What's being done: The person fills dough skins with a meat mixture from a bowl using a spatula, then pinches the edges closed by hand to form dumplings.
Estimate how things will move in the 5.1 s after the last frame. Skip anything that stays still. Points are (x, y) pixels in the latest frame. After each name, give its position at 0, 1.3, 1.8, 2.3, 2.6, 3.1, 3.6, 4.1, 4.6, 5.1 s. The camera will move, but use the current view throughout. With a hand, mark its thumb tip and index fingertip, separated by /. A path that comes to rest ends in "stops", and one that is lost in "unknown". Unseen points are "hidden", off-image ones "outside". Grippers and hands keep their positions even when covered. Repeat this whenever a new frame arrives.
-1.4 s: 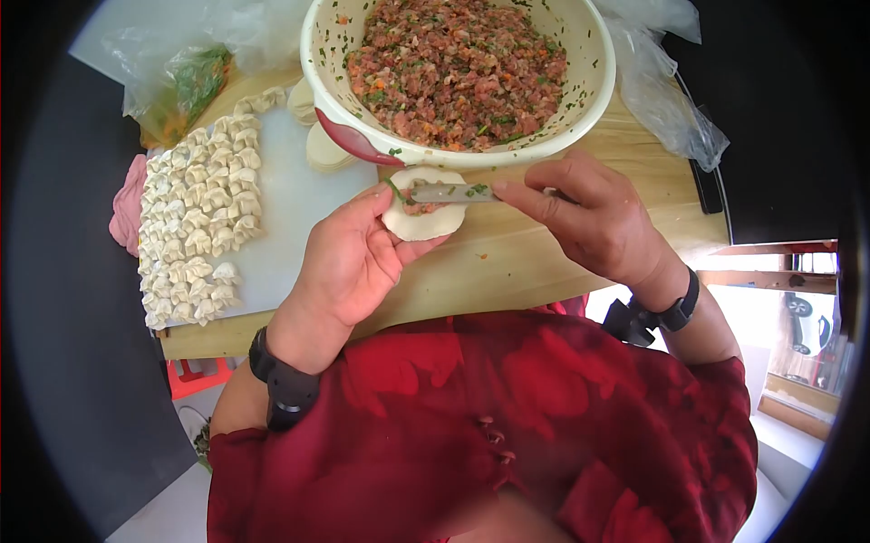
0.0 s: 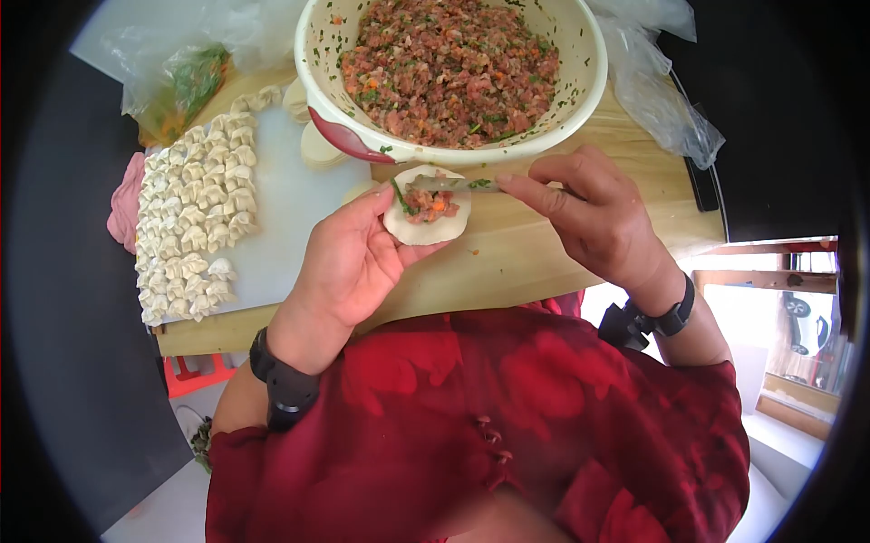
metal spatula: (487, 185) (495, 71) (498, 93) (445, 151) (431, 125) (525, 119) (559, 98) (495, 94) (477, 123) (481, 126)
dumpling dough skin: (427, 206) (460, 172) (471, 150) (423, 147) (419, 152) (299, 229) (232, 254) (234, 240) stops
dumpling dough skin: hidden hidden hidden hidden hidden (318, 289) (318, 289) (326, 282) (306, 250) (308, 218)
left hand: (381, 186)/(425, 177) (471, 156)/(493, 132) (427, 143)/(458, 122) (409, 160)/(409, 145) (416, 158)/(411, 149) (302, 223)/(296, 211) (229, 255)/(224, 250) (319, 283)/(301, 271) (297, 252)/(294, 241) (296, 205)/(306, 201)
right hand: (559, 197)/(514, 181) (478, 147)/(477, 143) (483, 149)/(493, 142) (454, 160)/(458, 142) (447, 155)/(450, 147) (469, 144)/(451, 143) (517, 125)/(502, 136) (526, 95)/(521, 89) (510, 113)/(500, 112) (512, 112)/(501, 107)

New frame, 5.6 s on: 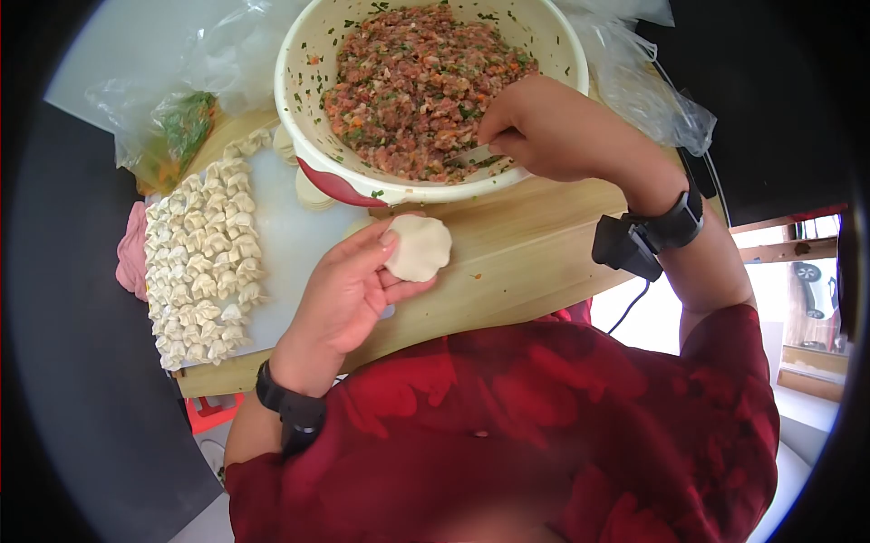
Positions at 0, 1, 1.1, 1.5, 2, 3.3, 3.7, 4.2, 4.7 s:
metal spatula: (478, 153) (513, 97) (539, 38) (562, 39) (584, 8) (508, 122) (526, 130) (507, 166) (495, 167)
white and red bowl of meat filling: (431, 87) (431, 87) (439, 99) (437, 99) (452, 47) (455, 54) stops
dumpling dough skin: (417, 247) (436, 243) (409, 243) (366, 235) (384, 171) (446, 200) (456, 198) (448, 186) (428, 199)
left hand: (389, 233)/(416, 222) (400, 209)/(432, 205) (377, 203)/(412, 203) (355, 187)/(366, 179) (379, 133)/(389, 128) (419, 156)/(447, 160) (434, 167)/(459, 168) (415, 169)/(440, 159) (395, 172)/(430, 159)
right hand: (508, 143)/(499, 140) (538, 96)/(538, 92) (548, 61)/(563, 66) (542, 69)/(546, 74) (577, 36)/(572, 23) (525, 115)/(524, 110) (540, 126)/(539, 123) (533, 177)/(531, 170) (535, 182)/(524, 162)

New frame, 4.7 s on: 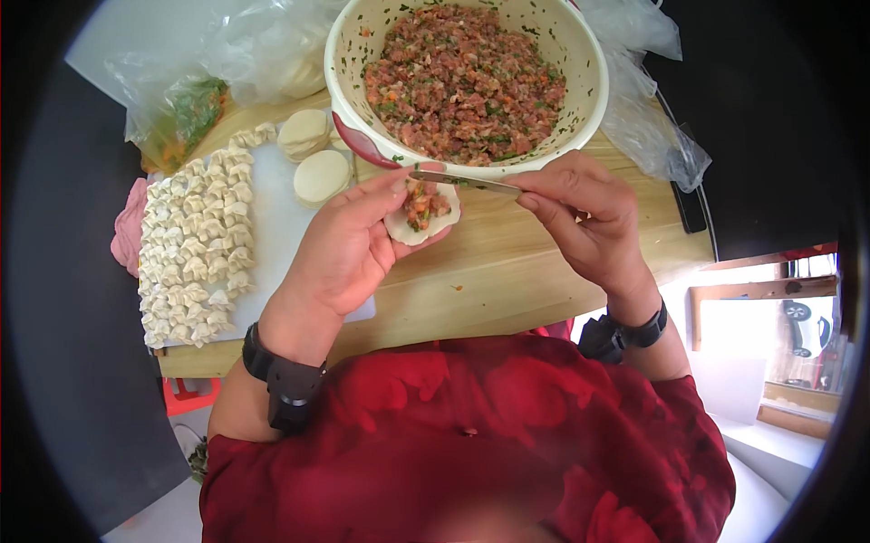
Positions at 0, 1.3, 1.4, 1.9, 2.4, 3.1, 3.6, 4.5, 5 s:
metal spatula: (489, 185) (521, 106) (512, 113) (526, 90) (524, 109) (448, 161) (474, 161) (504, 161) (489, 121)
dumpling dough skin: (423, 209) (445, 137) (453, 141) (470, 161) (467, 164) (450, 175) (323, 258) (244, 300) (242, 304)
dumpling dough skin: (334, 258) (334, 258) (334, 258) (334, 258) (334, 258) (334, 258) (334, 258) (334, 258) (321, 271)
left hand: (394, 180)/(429, 171) (409, 105)/(442, 97) (420, 109)/(453, 101) (455, 130)/(495, 130) (441, 141)/(463, 134) (434, 170)/(433, 162) (292, 261)/(288, 252) (234, 307)/(232, 292) (326, 296)/(323, 292)
right hand: (526, 203)/(517, 183) (541, 142)/(548, 124) (529, 155)/(538, 133) (494, 149)/(504, 151) (520, 133)/(513, 146) (473, 176)/(466, 169) (468, 193)/(456, 196) (513, 182)/(507, 170) (523, 116)/(519, 114)

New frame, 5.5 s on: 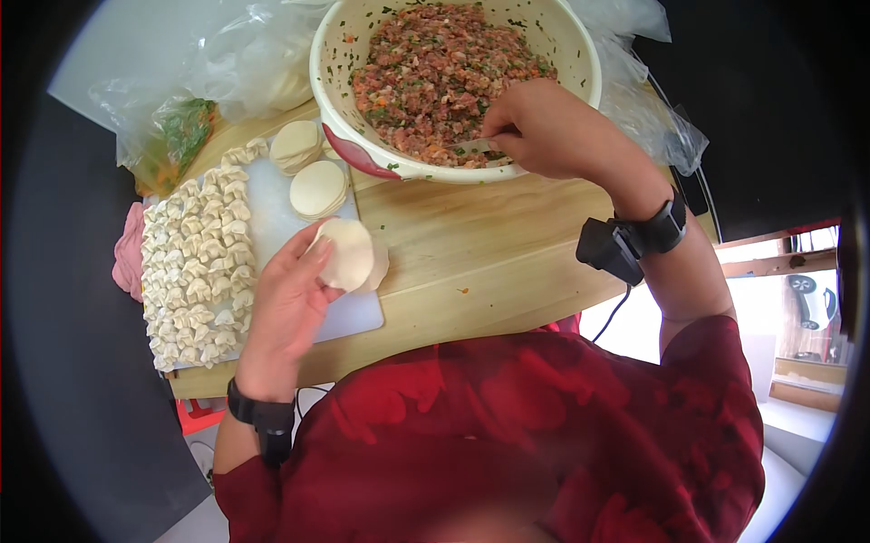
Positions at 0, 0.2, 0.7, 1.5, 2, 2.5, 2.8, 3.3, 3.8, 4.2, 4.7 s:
metal spatula: (478, 145) (483, 145) (464, 202) (513, 108) (490, 107) (487, 114) (476, 127) (467, 109) (487, 125) (496, 117) (455, 127)
dumpling dough skin: (343, 254) (392, 231) (418, 216) (426, 154) (450, 156) (456, 158) (451, 163) (430, 155) (248, 162) (252, 165) (256, 168)
left hand: (320, 238)/(335, 223) (369, 213)/(387, 205) (378, 202)/(406, 191) (377, 137)/(404, 124) (402, 128)/(444, 122) (435, 140)/(457, 128) (435, 157)/(440, 142) (427, 162)/(416, 162) (245, 159)/(240, 155) (255, 176)/(250, 169) (351, 257)/(341, 240)
right hand: (508, 140)/(502, 137) (508, 139)/(503, 138) (517, 209)/(495, 196) (543, 123)/(533, 108) (474, 159)/(482, 151) (473, 152)/(491, 148) (468, 167)/(476, 156) (440, 155)/(440, 151) (495, 163)/(481, 137) (521, 139)/(514, 139) (486, 122)/(484, 123)

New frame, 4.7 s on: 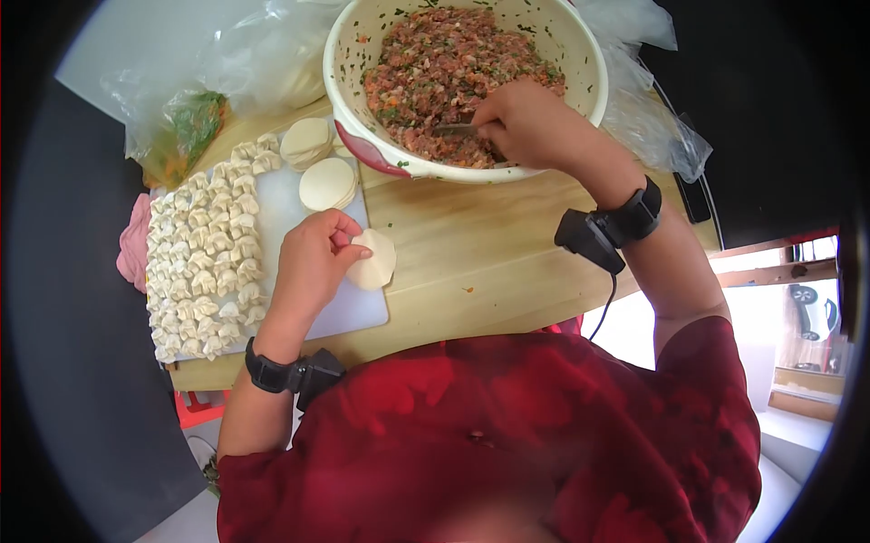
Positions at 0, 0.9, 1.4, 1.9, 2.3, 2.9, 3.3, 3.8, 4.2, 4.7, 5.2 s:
metal spatula: (466, 128) (480, 146) (458, 194) (464, 229) (441, 151) (447, 177) (429, 171) (430, 145) (494, 107) (479, 128) (492, 130)
dumpling dough skin: (368, 259) (398, 213) (421, 210) (429, 224) (427, 212) (432, 205) (424, 207) (293, 181) (265, 179) stops
left hand: (359, 253)/(350, 236) (375, 193)/(394, 182) (386, 189)/(415, 181) (387, 203)/(428, 191) (451, 204)/(459, 175) (417, 209)/(418, 183) (419, 207)/(414, 196) (281, 178)/(279, 170) (256, 180)/(252, 168) (330, 206)/(324, 194) (327, 207)/(320, 207)
right hand: (496, 124)/(494, 125) (500, 146)/(494, 141) (513, 202)/(483, 185) (474, 236)/(475, 216) (445, 190)/(457, 183) (450, 208)/(461, 192) (442, 203)/(449, 194) (453, 180)/(438, 170) (516, 138)/(504, 134) (506, 129)/(497, 124) (512, 128)/(502, 121)

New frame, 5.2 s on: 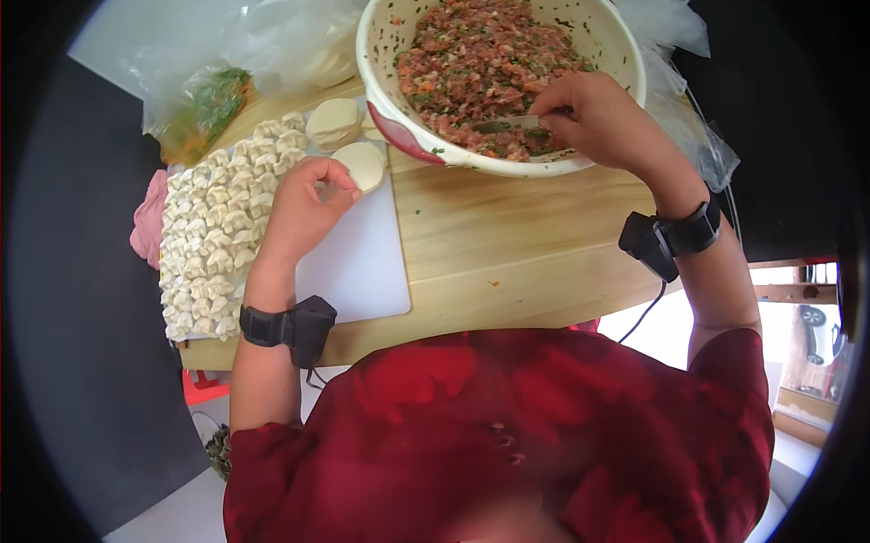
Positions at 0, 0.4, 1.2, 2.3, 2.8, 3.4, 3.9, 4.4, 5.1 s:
metal spatula: (530, 122) (513, 99) (520, 103) (535, 97) (498, 114) (531, 140) (532, 168) (527, 221) (518, 145)
dumpling dough skin: (333, 117) (333, 117) (337, 116) (336, 119) (315, 110) (448, 219) (468, 210) (478, 232) (475, 223)
left hand: (354, 190)/(347, 190) (319, 173)/(323, 172) (326, 131)/(318, 115) (334, 140)/(329, 110) (294, 100)/(300, 96) (428, 189)/(451, 189) (432, 180)/(458, 169) (442, 205)/(477, 198) (502, 226)/(518, 198)
right hand: (551, 122)/(541, 114) (540, 110)/(534, 103) (546, 110)/(542, 105) (566, 122)/(557, 113) (531, 105)/(525, 98) (558, 135)/(545, 131) (570, 184)/(558, 167) (572, 229)/(558, 216) (503, 212)/(515, 207)

